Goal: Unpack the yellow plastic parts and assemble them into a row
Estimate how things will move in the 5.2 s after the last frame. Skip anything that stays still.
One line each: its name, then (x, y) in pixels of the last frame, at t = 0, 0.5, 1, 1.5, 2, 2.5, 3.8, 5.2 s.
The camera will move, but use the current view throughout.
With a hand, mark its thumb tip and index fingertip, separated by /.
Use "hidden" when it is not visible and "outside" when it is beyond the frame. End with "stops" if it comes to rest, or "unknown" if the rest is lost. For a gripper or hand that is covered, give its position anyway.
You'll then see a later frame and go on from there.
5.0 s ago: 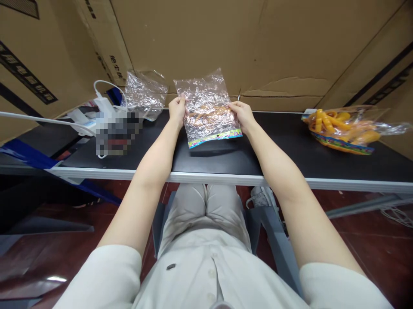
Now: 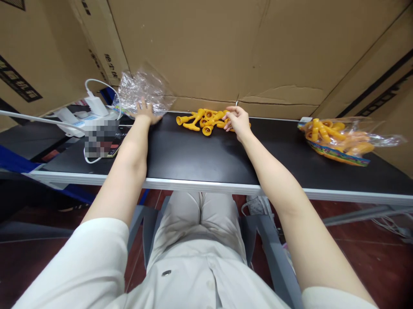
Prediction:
clear plastic bag with colorful header: (334, 136) (334, 136) (334, 136) (334, 136) (334, 136) (334, 136) (334, 136) (217, 98)
pile of yellow plastic parts: (208, 121) (208, 121) (208, 121) (208, 121) (208, 121) (208, 121) (224, 122) (221, 122)
left hand: (163, 116)/(150, 103) (158, 109)/(145, 102) (174, 119)/(173, 116) (160, 116)/(155, 98) (158, 112)/(152, 108) (174, 97)/(167, 97) (210, 133)/(204, 111) (213, 109)/(210, 101)
right hand: (227, 114)/(226, 110) (231, 116)/(228, 110) (231, 122)/(229, 118) (229, 123)/(227, 119) (227, 123)/(225, 119) (230, 126)/(227, 123) (314, 126)/(322, 125) (224, 108)/(226, 93)

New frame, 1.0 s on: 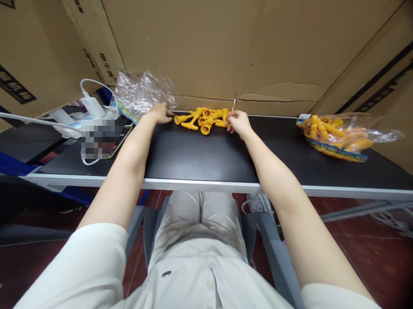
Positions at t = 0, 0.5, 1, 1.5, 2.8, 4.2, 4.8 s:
clear plastic bag with colorful header: (143, 95) (135, 90) (134, 95) (133, 96) (138, 98) stops
clear plastic bag with colorful header: (332, 132) (332, 132) (332, 132) (332, 132) (333, 132) (214, 96) (219, 81)
pile of yellow plastic parts: (206, 119) (206, 119) (206, 119) (206, 119) (222, 120) (218, 120) (218, 120)
left hand: (172, 118)/(171, 115) (158, 116)/(153, 97) (156, 112)/(149, 107) (171, 95)/(165, 96) (209, 131)/(202, 109) (211, 108)/(208, 100) (228, 90)/(216, 51)
right hand: (229, 120)/(228, 116) (228, 121)/(225, 117) (225, 121)/(223, 117) (228, 124)/(226, 122) (313, 122)/(321, 122) (222, 106)/(224, 90) (227, 84)/(231, 70)

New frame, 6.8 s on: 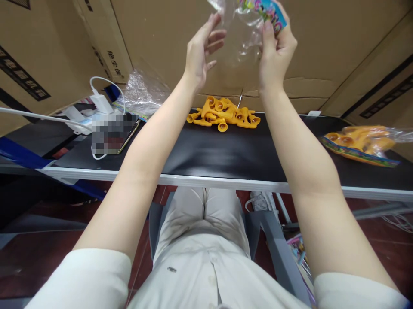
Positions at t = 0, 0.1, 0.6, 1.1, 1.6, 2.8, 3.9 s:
clear plastic bag with colorful header: (245, 27) (240, 39) (239, 79) (217, 91) (207, 95) (221, 102) (217, 113)
left hand: (205, 19)/(226, 15) (208, 61)/(212, 53) (223, 116)/(227, 99) (185, 73)/(193, 98) (193, 94)/(187, 104) unknown
right hand: (266, 20)/(266, 2) (260, 41)/(262, 23) (256, 80)/(249, 72) (219, 117)/(210, 115) (221, 115)/(210, 111) (233, 95)/(238, 102) (235, 100)/(239, 105)

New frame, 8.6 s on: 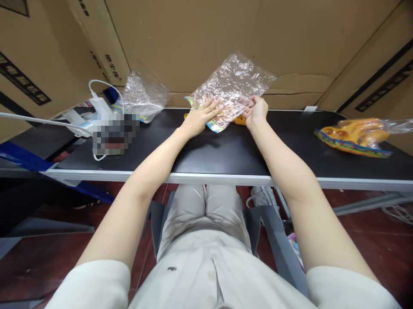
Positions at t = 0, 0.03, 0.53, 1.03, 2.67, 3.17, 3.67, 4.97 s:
clear plastic bag with colorful header: (231, 91) (231, 89) (167, 56) (150, 89) (144, 90) (144, 90) (144, 91) (143, 94)
clear plastic bag with colorful header: (356, 136) (356, 136) (356, 136) (356, 136) (356, 136) (356, 136) (356, 136) (294, 118)
left hand: (214, 120)/(224, 110) (214, 119)/(224, 110) (166, 87)/(173, 82) (151, 117)/(155, 111) (160, 115)/(150, 107) unknown
right hand: (251, 89)/(249, 97) (251, 87)/(248, 96) (242, 92)/(243, 96) (237, 99)/(240, 99) (237, 103)/(238, 100) (238, 103)/(238, 100) (241, 101)/(242, 98) (296, 115)/(306, 111)

